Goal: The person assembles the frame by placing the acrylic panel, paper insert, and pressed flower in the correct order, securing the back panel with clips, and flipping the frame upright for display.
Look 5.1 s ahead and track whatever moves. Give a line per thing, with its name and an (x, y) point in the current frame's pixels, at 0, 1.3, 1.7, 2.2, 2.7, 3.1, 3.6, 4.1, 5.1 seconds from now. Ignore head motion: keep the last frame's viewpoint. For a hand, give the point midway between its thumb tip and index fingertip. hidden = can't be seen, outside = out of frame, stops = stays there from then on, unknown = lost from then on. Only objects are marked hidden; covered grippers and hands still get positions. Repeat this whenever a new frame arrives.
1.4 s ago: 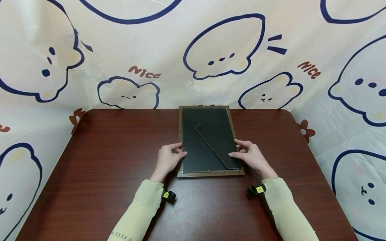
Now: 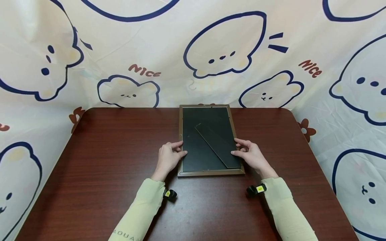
left hand: (181, 147) (178, 145) (178, 145) (183, 153) (186, 158) stops
right hand: (229, 146) (230, 145) (230, 145) (230, 145) (230, 145) (219, 148) (213, 154) stops

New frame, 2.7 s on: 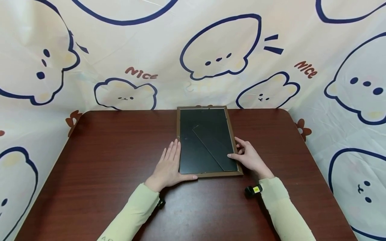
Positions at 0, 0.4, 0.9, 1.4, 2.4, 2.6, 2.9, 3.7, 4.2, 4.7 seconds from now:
right hand: (228, 146) (217, 150) (211, 155) (209, 156) (208, 155) (208, 155) (208, 156) (211, 146) (229, 135) (233, 146)

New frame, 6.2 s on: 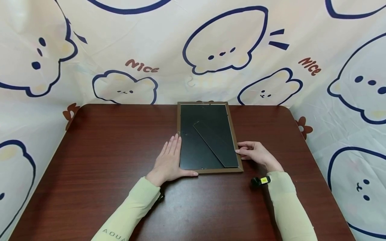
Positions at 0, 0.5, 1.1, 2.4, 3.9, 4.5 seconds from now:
right hand: (233, 148) (232, 147) (233, 147) (230, 128) (225, 115) (224, 115)

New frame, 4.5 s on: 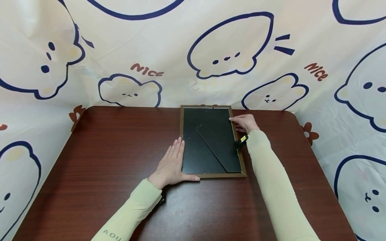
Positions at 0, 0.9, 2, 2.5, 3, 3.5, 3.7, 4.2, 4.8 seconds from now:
right hand: (228, 118) (227, 119) (226, 115) (222, 106) (221, 106) (214, 110) (214, 110) (215, 109) (223, 106)

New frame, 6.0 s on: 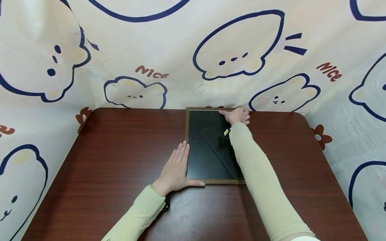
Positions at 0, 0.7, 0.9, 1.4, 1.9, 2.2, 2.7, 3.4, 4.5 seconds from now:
right hand: (228, 110) (228, 109) (227, 110) (230, 140) (233, 163) (233, 164) unknown

